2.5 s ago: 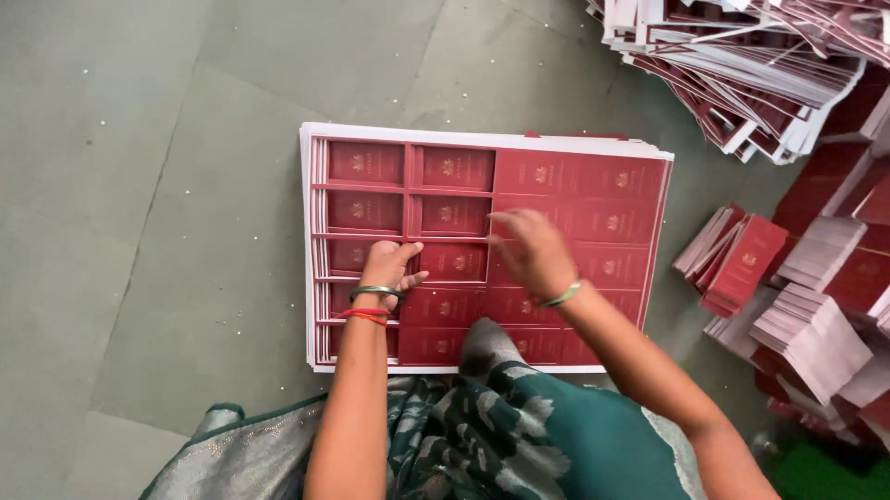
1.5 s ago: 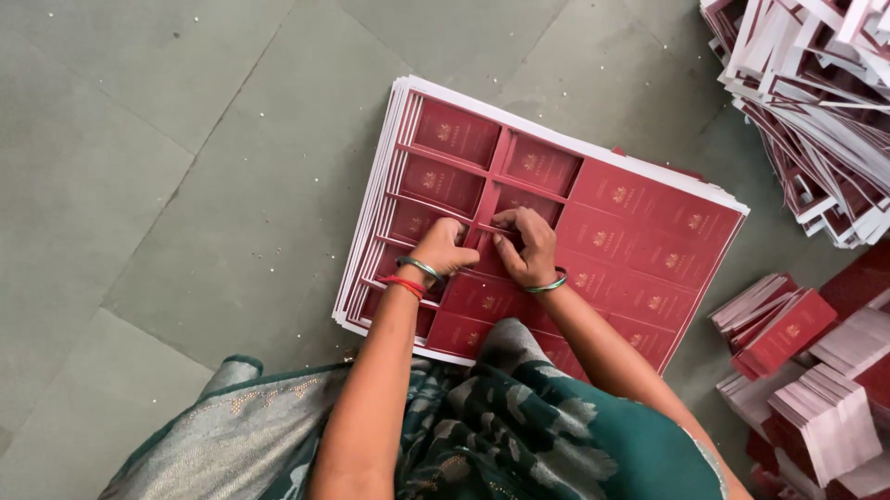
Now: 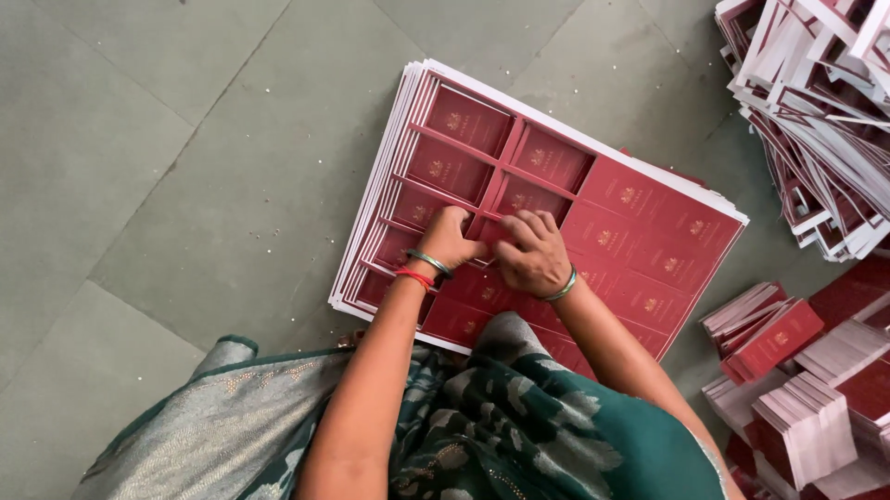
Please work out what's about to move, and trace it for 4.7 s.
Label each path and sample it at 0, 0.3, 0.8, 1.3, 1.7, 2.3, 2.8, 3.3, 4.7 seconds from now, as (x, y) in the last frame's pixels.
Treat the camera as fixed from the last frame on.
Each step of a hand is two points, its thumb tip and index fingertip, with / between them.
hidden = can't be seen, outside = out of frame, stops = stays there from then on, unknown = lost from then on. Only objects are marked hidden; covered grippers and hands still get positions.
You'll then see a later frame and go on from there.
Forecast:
bunch of red cards with gold emblem: (494, 239) (528, 253) (507, 250) (503, 243) (505, 233) (535, 239) (510, 261) (515, 248) (559, 232)
left hand: (487, 244)/(475, 231) (481, 244)/(461, 234) (490, 220)/(489, 224) (486, 215)/(477, 236) (489, 214)/(479, 234) (481, 209)/(469, 227) (476, 214)/(477, 229) (478, 223)/(470, 225) (554, 214)/(548, 194)
right hand: (510, 253)/(502, 240) (536, 250)/(528, 236) (495, 241)/(506, 227) (477, 249)/(510, 219) (479, 234)/(512, 227) (534, 243)/(554, 242) (488, 248)/(496, 222) (500, 249)/(508, 235) (572, 195)/(568, 199)

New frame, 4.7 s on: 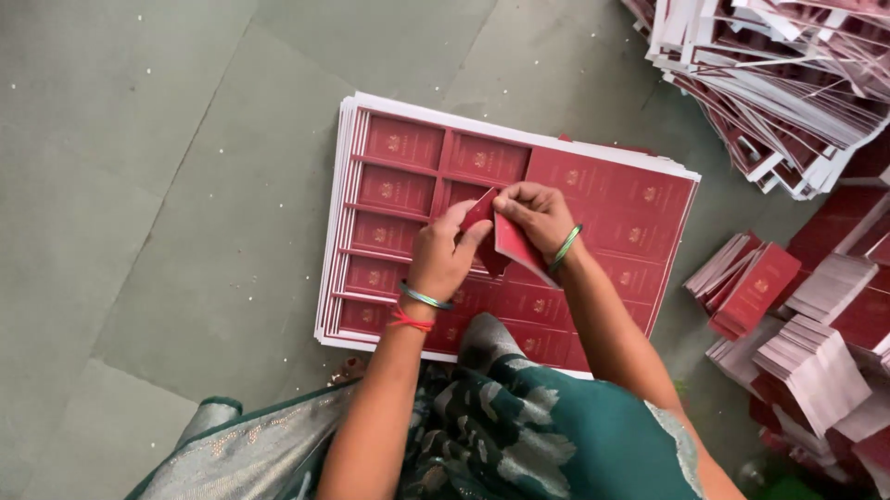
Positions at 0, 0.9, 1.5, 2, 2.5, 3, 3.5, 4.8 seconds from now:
stack of red die-cut printed sheets: (509, 243) (509, 243) (490, 244) (478, 240) (455, 223) (444, 202) (428, 201) (417, 197)
bunch of red cards with gold emblem: (502, 236) (770, 274) (737, 275) stops
left hand: (483, 223)/(477, 205) (481, 208)/(477, 200) (337, 226)/(303, 196) (354, 217)/(304, 204) (330, 210)/(278, 202) (302, 205)/(257, 190) (364, 196)/(342, 181) (369, 180)/(344, 166)
right hand: (505, 199)/(503, 204) (785, 279)/(802, 253) (635, 222)/(653, 239) (623, 220)/(633, 245) (607, 182)/(621, 206) (592, 148)/(610, 165) (414, 158)/(407, 132) (356, 121)/(358, 116)

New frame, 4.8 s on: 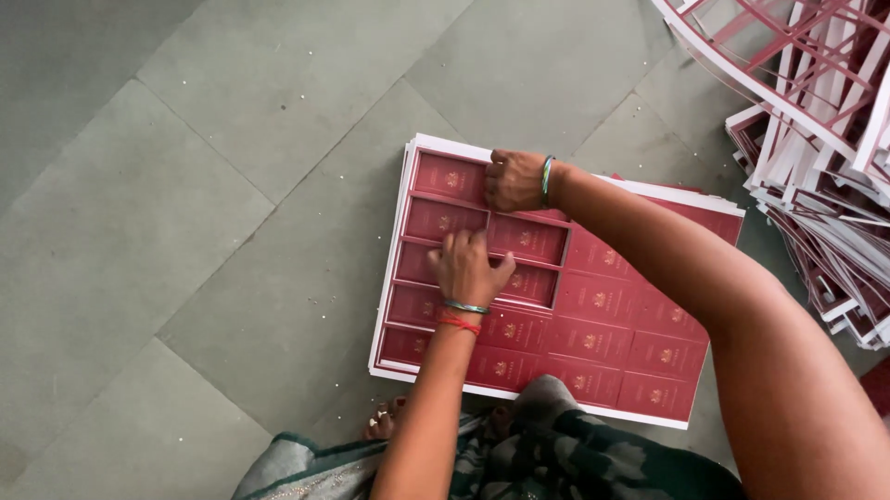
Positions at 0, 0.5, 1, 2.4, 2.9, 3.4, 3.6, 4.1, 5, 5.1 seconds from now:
stack of red die-cut printed sheets: (556, 285) (560, 282) (565, 285) (541, 302) stops
bunch of red cards with gold emblem: (510, 331) (510, 331) (510, 331) (510, 331) (510, 331) (510, 331) (510, 331) (510, 331) (492, 343) (493, 342)
left hand: (503, 255)/(484, 236) (489, 231)/(488, 229) (505, 228)/(489, 225) (448, 286)/(439, 285) (457, 313)/(452, 332) (451, 307)/(442, 333) (447, 301)/(448, 322) (451, 307)/(454, 327) stops
right hand: (503, 198)/(507, 195) (503, 190)/(505, 187) (504, 165)/(507, 152) (530, 305)/(528, 280) (480, 370)/(490, 320) (475, 372)/(493, 325) (476, 374)/(490, 329) (467, 371)/(480, 327) stops

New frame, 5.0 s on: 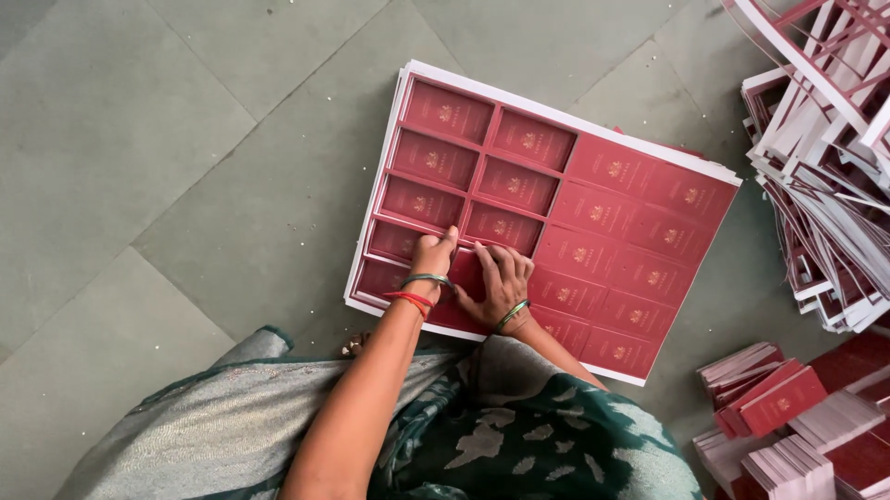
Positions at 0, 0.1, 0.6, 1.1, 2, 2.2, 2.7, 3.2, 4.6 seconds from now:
bunch of red cards with gold emblem: (487, 269) (488, 269) (492, 262) (517, 271) (505, 284) (505, 288) (479, 299) (461, 314) (472, 320)
left hand: (453, 227)/(455, 251) (454, 227)/(455, 252) (455, 224)/(454, 251) (453, 223)/(460, 249) (451, 227)/(431, 240) (443, 274)/(430, 275) (445, 259)/(434, 281) (444, 258)/(442, 285) (440, 266)/(445, 300)
right hand: (456, 286)/(479, 245) (459, 284)/(479, 244) (459, 289)/(482, 240) (522, 257)/(529, 260) (480, 235)/(455, 261) (478, 236)/(454, 263) (471, 278)/(471, 273) (439, 311)/(461, 277) (453, 336)/(487, 308)

